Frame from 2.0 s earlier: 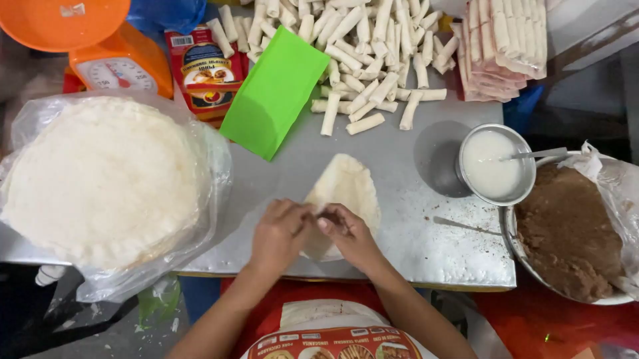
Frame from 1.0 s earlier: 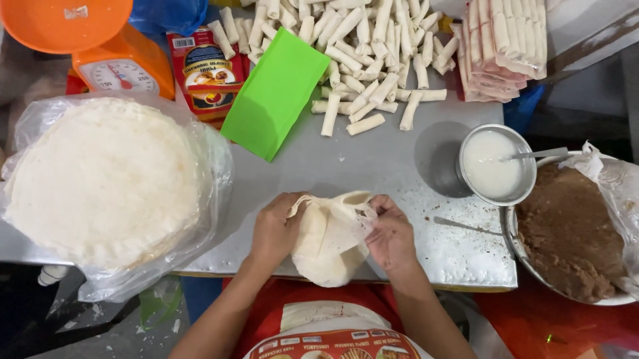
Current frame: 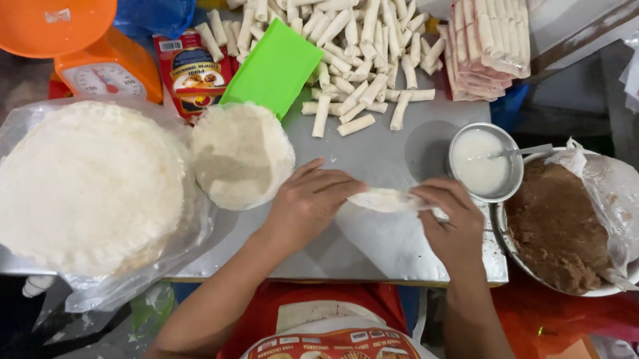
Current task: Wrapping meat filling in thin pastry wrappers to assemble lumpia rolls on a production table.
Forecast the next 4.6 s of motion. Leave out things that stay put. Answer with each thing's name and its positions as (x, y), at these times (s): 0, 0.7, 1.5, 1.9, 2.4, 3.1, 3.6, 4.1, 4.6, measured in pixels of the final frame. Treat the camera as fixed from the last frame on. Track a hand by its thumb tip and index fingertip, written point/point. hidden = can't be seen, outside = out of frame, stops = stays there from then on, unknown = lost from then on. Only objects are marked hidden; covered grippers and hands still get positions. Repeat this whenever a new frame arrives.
thin lumpia wrapper: (384, 200) (346, 216) stops
left hand: (353, 192)/(365, 187) (316, 249)/(334, 244) (317, 249)/(330, 242) (316, 254)/(330, 244) stops
right hand: (418, 198)/(410, 190) (392, 199)/(410, 158) (351, 195)/(364, 165) (462, 209)/(483, 211) (490, 172)/(505, 149) (343, 209)/(355, 179) (473, 218)/(494, 205) (482, 205)/(483, 214) (393, 232)/(408, 220)

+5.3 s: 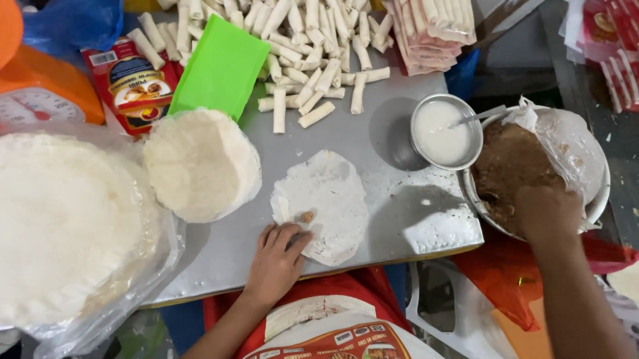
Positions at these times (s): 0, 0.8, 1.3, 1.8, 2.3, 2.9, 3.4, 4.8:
thin lumpia wrapper: (321, 207) (321, 207) (319, 207) (317, 207) (318, 207) (321, 186) (318, 188) (321, 195)
metal fork: (509, 207) (508, 179) (333, 219) (328, 213) (368, 182) (443, 213) stops
left hand: (300, 250)/(310, 235) (301, 249)/(310, 236) (299, 249)/(312, 244) (304, 247)/(310, 242) (306, 249)/(311, 247) (311, 214)/(325, 191) (303, 212)/(305, 204) (316, 210)/(319, 208)
right hand: (532, 218)/(535, 216) (538, 204)/(545, 209) (369, 231)/(343, 223) (365, 220)/(343, 215) (413, 199)/(403, 200) (319, 214)/(321, 207) (351, 221)/(342, 212) (327, 210)/(324, 211)

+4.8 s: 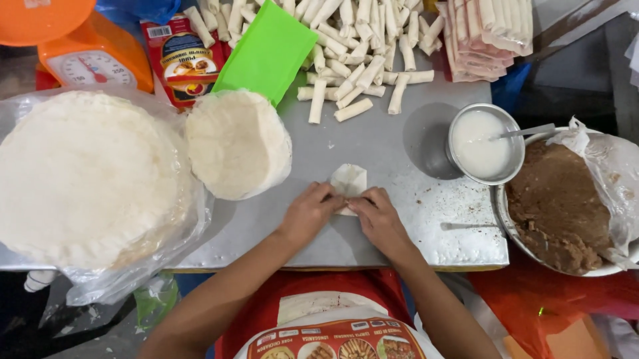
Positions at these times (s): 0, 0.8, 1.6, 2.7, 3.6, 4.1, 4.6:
small stack of pastry wrappers: (238, 145) (238, 145) (238, 145) (329, 173) (348, 189) (336, 211) (247, 126)
thin lumpia wrapper: hidden hidden hidden hidden hidden (341, 231) (458, 197)
left hand: (340, 203)/(344, 202) (345, 174)/(343, 174) (345, 193)/(350, 179) (289, 198)/(278, 187) (310, 206)/(315, 199) (328, 198)/(326, 184) (233, 124)/(196, 96)
right hand: (352, 206)/(348, 206) (363, 177)/(359, 177) (359, 195)/(352, 193) (357, 219)/(356, 222) (355, 200)/(352, 204) (334, 218)/(349, 200) (452, 197)/(456, 189)

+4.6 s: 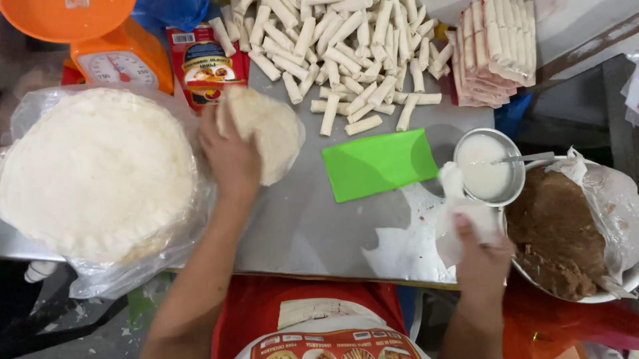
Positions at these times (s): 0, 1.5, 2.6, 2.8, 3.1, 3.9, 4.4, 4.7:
thin lumpia wrapper: (465, 217) (355, 208) stops
metal fork: (472, 246) (472, 246) hidden hidden (623, 240) (361, 231) (377, 236) (369, 209)
left hand: (253, 130)/(222, 102) (353, 240)/(351, 225) (341, 246)/(318, 196) (341, 247)/(318, 198) (342, 245)/(320, 197) (343, 252)/(318, 199) stops
right hand: (460, 217)/(463, 209) (470, 176)/(491, 157) (521, 268)/(525, 264) (582, 295)/(570, 306) outside (395, 252)/(368, 239) (421, 249)/(396, 241) (402, 227)/(381, 217)

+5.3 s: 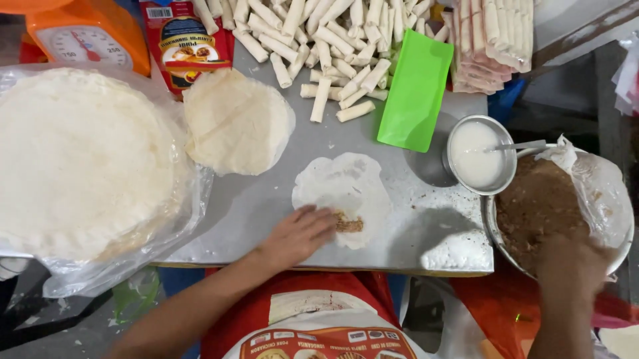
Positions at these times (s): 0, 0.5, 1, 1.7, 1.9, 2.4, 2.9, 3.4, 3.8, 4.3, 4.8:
small stack of pastry wrappers: (239, 122) (239, 122) (239, 122) (239, 122) (239, 122) (239, 122) (239, 122) (239, 122) (239, 122) (257, 152) (332, 184)
thin lumpia wrapper: (342, 198) (342, 188) (343, 188) (323, 206) (335, 205) (338, 201) (341, 198) (340, 182) (332, 200) hidden hidden
metal fork: (456, 222) (546, 243) stops
left hand: (316, 236)/(336, 231) (341, 221)/(352, 207) (306, 207)/(316, 199) (280, 233)/(295, 219) (323, 243)/(335, 221) (336, 217)/(334, 216) (337, 212)/(336, 205) (327, 178)/(332, 176) (309, 201)/(314, 186) (279, 248)/(291, 246) (292, 212)/(285, 192)
right hand: (554, 259)/(551, 257) (347, 224)/(345, 213) (376, 223)/(369, 205) (342, 249)/(327, 225) (341, 244)/(334, 224) (347, 221)/(342, 217) (343, 214)/(343, 205) (355, 181)/(348, 177) (348, 200)/(342, 191) (264, 200)/(277, 200) (334, 229)/(335, 222)

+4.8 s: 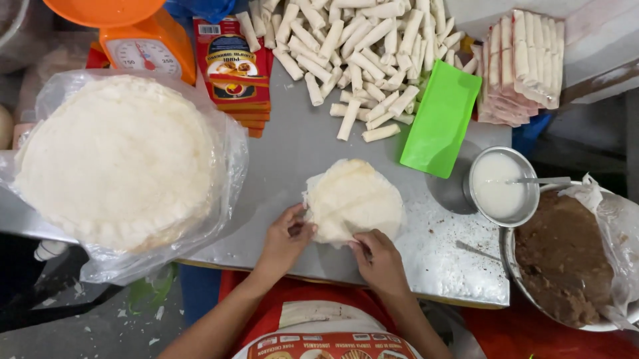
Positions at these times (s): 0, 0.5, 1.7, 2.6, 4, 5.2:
small stack of pastry wrappers: (354, 201) (371, 205) (334, 218) (274, 164) stops
thin lumpia wrapper: hidden hidden (374, 227) (390, 197) (353, 211) (352, 222)
left hand: (314, 225)/(308, 204) (338, 232)/(341, 214) (312, 205)/(305, 199) (346, 226)/(361, 233) (341, 272)/(343, 269) (340, 271)/(342, 269)
right hand: (352, 245)/(354, 239) (359, 230)/(359, 225) (383, 213)/(382, 219) (438, 232)/(439, 208) (323, 231)/(335, 190) (600, 308)/(600, 306)

